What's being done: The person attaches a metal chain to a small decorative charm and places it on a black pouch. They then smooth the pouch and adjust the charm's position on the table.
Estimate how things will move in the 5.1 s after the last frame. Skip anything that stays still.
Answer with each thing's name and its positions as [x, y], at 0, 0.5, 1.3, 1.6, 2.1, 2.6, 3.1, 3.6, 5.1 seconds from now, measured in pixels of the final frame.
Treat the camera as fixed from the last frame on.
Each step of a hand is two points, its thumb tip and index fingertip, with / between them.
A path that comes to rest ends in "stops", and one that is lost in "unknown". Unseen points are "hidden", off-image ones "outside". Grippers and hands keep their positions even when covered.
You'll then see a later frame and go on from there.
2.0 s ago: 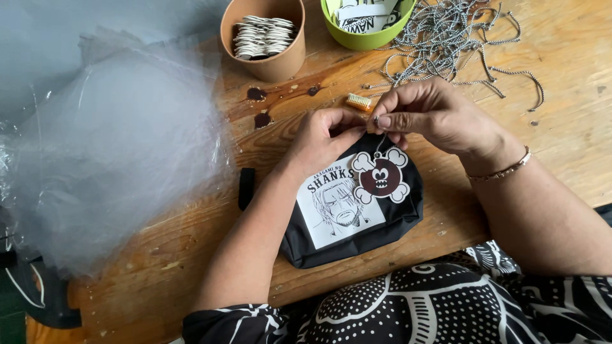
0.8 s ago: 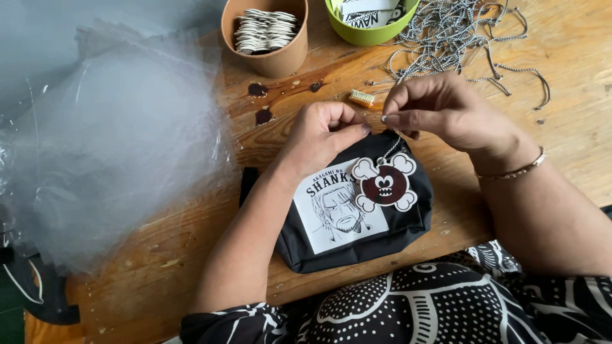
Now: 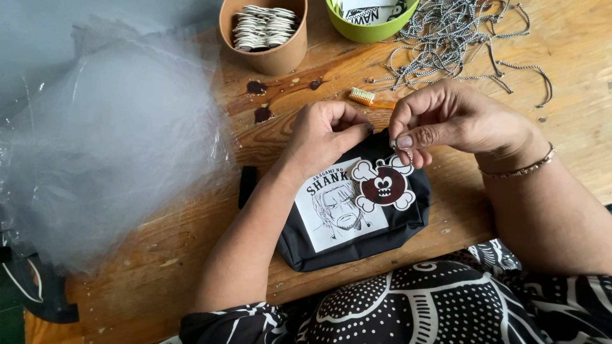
black pouch with Shanks print: [348, 204] [343, 198] [340, 193] [340, 192] [340, 192] [340, 194] [341, 196] stops
skull and crossbones charm: [383, 185] [377, 176] [370, 167] [369, 169] [366, 168] [367, 169] [384, 189] [388, 187] [384, 159]
black and white braided cord: [405, 155] [389, 163] [386, 152] [386, 150] [372, 152] [370, 155] [377, 167] [378, 168] [362, 125]
left hand: [369, 129]/[367, 134] [364, 120]/[360, 122] [348, 109]/[347, 115] [349, 110]/[347, 116] [348, 110]/[345, 116] [348, 111]/[347, 117] [352, 117]/[353, 120] [354, 117]/[352, 124] [357, 117]/[356, 116]
right hand: [403, 145]/[396, 144] [415, 172]/[406, 174] [399, 144]/[397, 145] [393, 136]/[385, 128] [370, 166]/[365, 136] [373, 167]/[380, 150] [389, 176]/[373, 170] [386, 175]/[367, 172] [369, 135]/[369, 129]

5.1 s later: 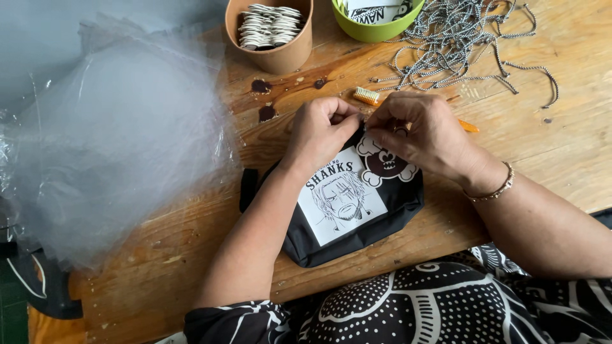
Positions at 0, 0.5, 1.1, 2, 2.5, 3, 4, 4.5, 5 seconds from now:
left hand: [361, 117]/[360, 115] [360, 110]/[366, 110] [357, 111]/[364, 108] [363, 118]/[368, 101] [357, 119]/[361, 99] [361, 114]/[370, 109] [359, 116]/[364, 113] [364, 122]/[370, 119] [351, 112]/[352, 128]
right hand: [372, 134]/[373, 128] [371, 120]/[370, 116] [369, 118]/[367, 111] [373, 110]/[371, 105] [365, 115]/[363, 111] [360, 118]/[366, 113] [360, 125]/[364, 119] [357, 128]/[364, 124] [356, 132]/[364, 126]

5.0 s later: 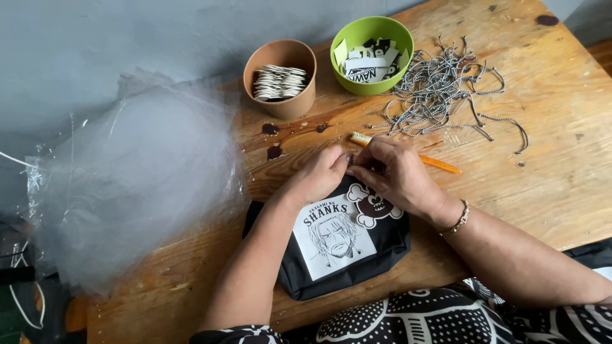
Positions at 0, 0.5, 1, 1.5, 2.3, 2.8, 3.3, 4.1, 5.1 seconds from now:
skull and crossbones charm: [375, 204] [379, 201] [375, 200] [376, 199] [370, 197] [371, 193] [370, 193] [375, 191] [373, 197]
left hand: [348, 153]/[349, 166] [344, 147]/[340, 158] [343, 145]/[338, 158] [346, 142]/[341, 153] [347, 139]/[352, 150] [363, 144]/[359, 152] [366, 142]/[364, 149] [364, 156]/[370, 154] [369, 153]/[375, 152]
right hand: [352, 170]/[360, 165] [358, 169]/[369, 162] [390, 200]/[391, 191] [385, 198]/[375, 192] [365, 162]/[364, 166] [364, 155]/[361, 161] [354, 161]/[359, 168] [374, 148]/[373, 153] [367, 157]/[367, 153]

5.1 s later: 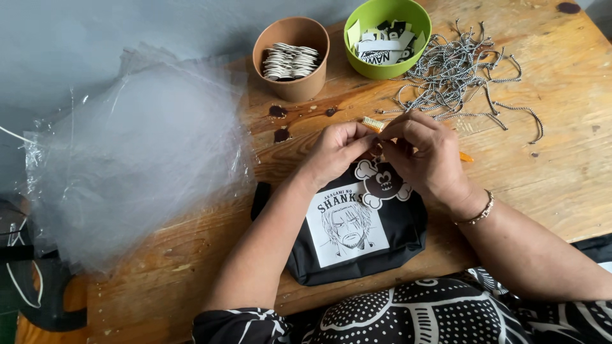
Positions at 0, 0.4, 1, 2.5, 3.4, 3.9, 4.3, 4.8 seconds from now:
skull and crossbones charm: [383, 182] [383, 179] [386, 177] [394, 180] [396, 176] [399, 174] [391, 176] [392, 177]
black and white braided cord: [375, 151] [371, 147] [378, 153] [384, 152] [388, 139] [386, 139] [384, 143] [384, 147]
left hand: [382, 137]/[387, 136] [377, 130]/[382, 132] [378, 131]/[379, 138] [380, 132]/[377, 141] [386, 152]/[383, 150] [389, 147]/[386, 148] [383, 146]/[382, 147] [380, 136]/[382, 141]
right hand: [380, 140]/[380, 135] [379, 160]/[378, 156] [380, 146]/[395, 137] [381, 148]/[385, 144] [385, 137]/[390, 135] [384, 137]/[388, 134] [383, 143]/[385, 138] [387, 145]/[391, 144]

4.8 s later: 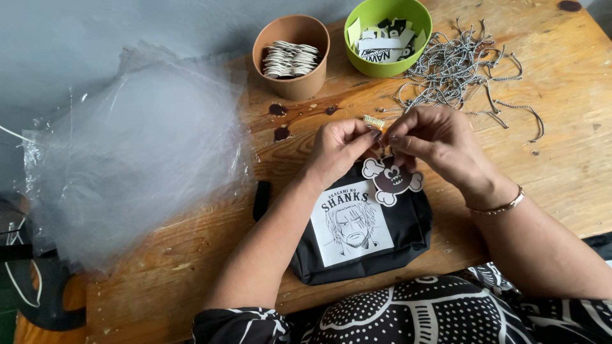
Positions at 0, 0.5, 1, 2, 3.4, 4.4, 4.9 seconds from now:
black pouch with Shanks print: [357, 222] [357, 222] [357, 222] [357, 222] [357, 222] [357, 222] [350, 200]
black and white braided cord: [384, 145] [384, 147] [384, 145] hidden [384, 155] [388, 164] hidden
left hand: [380, 135]/[383, 140] [381, 135]/[380, 131] [381, 126]/[382, 126] [387, 145]/[386, 145] [385, 135]/[388, 140] [377, 221]/[362, 148] [348, 164]/[345, 151]
right hand: [388, 143]/[391, 143] [383, 137]/[383, 135] [383, 140]/[383, 140] [393, 141]/[395, 138] [385, 137]/[385, 139] [394, 150]/[397, 123] [386, 164]/[386, 146]

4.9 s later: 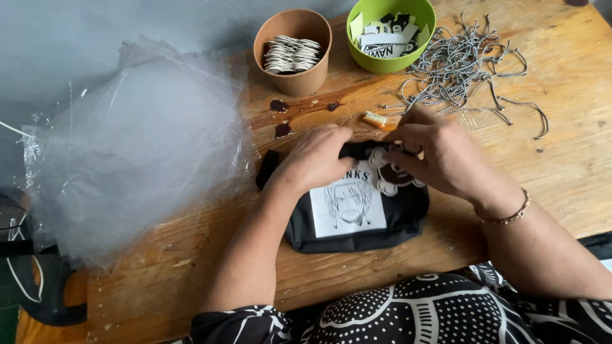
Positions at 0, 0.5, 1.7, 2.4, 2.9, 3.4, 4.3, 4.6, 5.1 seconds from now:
black pouch with Shanks print: [352, 198] [352, 189] [352, 184] [356, 181] [367, 186] [375, 181] [370, 172] [360, 166] [355, 165]
skull and crossbones charm: [398, 170] [391, 167] [396, 157] [390, 158] [389, 159] [400, 148] [398, 142] [389, 142] [398, 132]
left hand: [350, 161]/[346, 148] [347, 146]/[348, 135] [358, 139]/[347, 135] [357, 135]/[346, 132] [366, 135]/[348, 139] [356, 150]/[333, 149] [340, 138]/[325, 144] [333, 134]/[318, 116] [343, 153]/[346, 113]
right hand: [388, 162]/[389, 143] [391, 159]/[386, 150] [394, 128]/[392, 123] [365, 130]/[369, 122] [357, 119]/[378, 132] [360, 113]/[376, 118] [364, 102]/[388, 115] [362, 112]/[384, 107] [359, 146]/[358, 110]

